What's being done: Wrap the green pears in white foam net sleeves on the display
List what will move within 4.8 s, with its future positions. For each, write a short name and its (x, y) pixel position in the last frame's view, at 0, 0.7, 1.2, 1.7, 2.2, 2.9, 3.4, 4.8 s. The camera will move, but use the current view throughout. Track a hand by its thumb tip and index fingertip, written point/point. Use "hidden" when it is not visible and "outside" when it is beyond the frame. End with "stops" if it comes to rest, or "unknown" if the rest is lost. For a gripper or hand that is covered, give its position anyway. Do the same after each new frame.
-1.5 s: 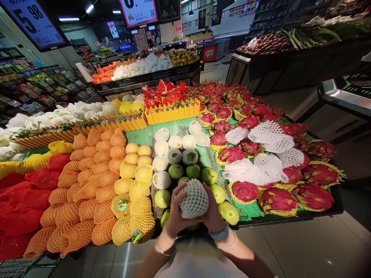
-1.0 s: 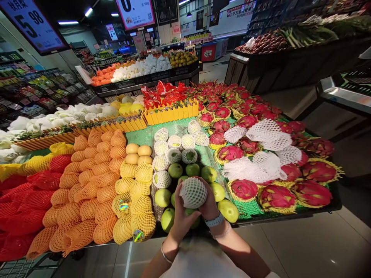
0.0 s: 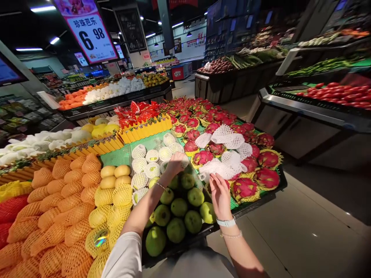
white foam net sleeve: (203, 140) (203, 140) (203, 140) (203, 140) (203, 140) (176, 157) (161, 207) (161, 209)
left hand: (188, 164)/(186, 157) (186, 165)/(185, 157) (189, 226)/(194, 217) (179, 223)/(183, 219) (179, 223)/(184, 221) (163, 227)/(165, 215) (153, 220)/(158, 211) (160, 227)/(164, 220)
right hand: (218, 180)/(217, 174) (215, 174)/(214, 170) (210, 169)/(208, 169) (218, 162)/(218, 162) (212, 157)/(207, 157) (190, 174)/(180, 169) (162, 227)/(163, 219) (167, 218)/(165, 218)

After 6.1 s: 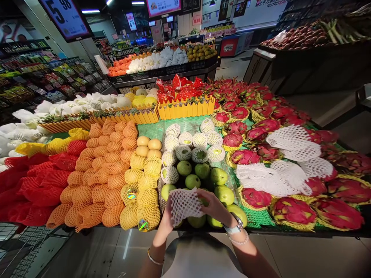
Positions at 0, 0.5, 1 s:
white foam net sleeve: (185, 205) (192, 209) (204, 202)
left hand: (179, 215)/(175, 193) (189, 217)/(189, 197) (202, 216)/(195, 193)
right hand: (197, 208)/(189, 197) (200, 215)/(189, 208) unknown

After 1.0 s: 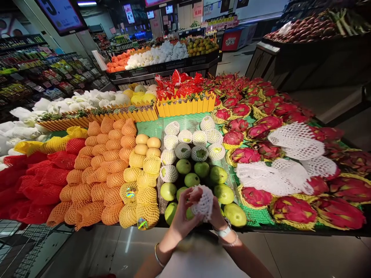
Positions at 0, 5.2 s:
green pear: (184, 166) (198, 197)
left hand: (201, 216)/(193, 192) (185, 184)/(188, 188)

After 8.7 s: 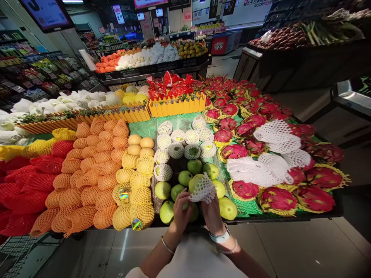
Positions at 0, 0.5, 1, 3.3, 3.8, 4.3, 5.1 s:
white foam net sleeve: (203, 190) (204, 192) (202, 202) (184, 197) (195, 191) (206, 185) (192, 193)
green pear: (198, 186) (197, 193) (195, 200) (183, 197) (194, 191) (205, 185) (192, 193)
left hand: (188, 201)/(191, 200) (182, 193)/(188, 192) (189, 196)/(192, 191) (170, 189)/(174, 183) unknown

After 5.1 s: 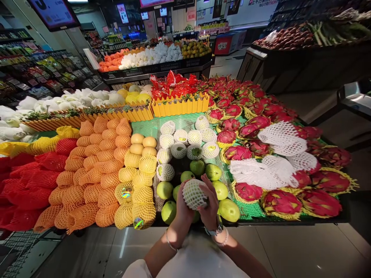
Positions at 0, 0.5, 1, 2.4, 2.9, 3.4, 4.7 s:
white foam net sleeve: (195, 194) (192, 196) (193, 196) (180, 190) (183, 197) (179, 189) (176, 164)
green pear: (195, 194) (192, 196) (193, 196) (180, 190) (183, 197) (179, 189) (176, 164)
left hand: (184, 182)/(190, 181) (179, 182)/(189, 181) (187, 185)/(190, 185) (179, 191)/(176, 178) (179, 185)/(186, 181) (173, 187)/(175, 178) (171, 174)/(170, 168)
right hand: (197, 200)/(197, 186) (199, 196)/(198, 184) (198, 200)/(192, 191) (195, 201)/(192, 177) (187, 199)/(177, 189) (177, 206)/(182, 175) (177, 173)/(176, 158)

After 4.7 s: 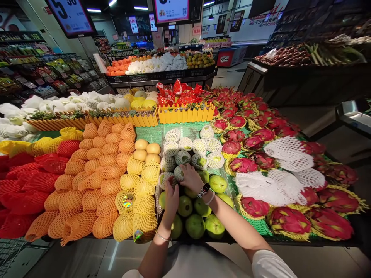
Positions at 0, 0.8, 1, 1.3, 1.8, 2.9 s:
left hand: (175, 184)/(174, 178) (182, 154)/(186, 149) (182, 154)/(186, 149) (182, 162)/(184, 152) (194, 201)/(198, 191) (189, 206)/(197, 205)
right hand: (181, 183)/(180, 166) (180, 182)/(180, 165) (181, 180)/(180, 165) (186, 188)/(185, 171) (248, 177)/(243, 175) (279, 162)/(272, 157)

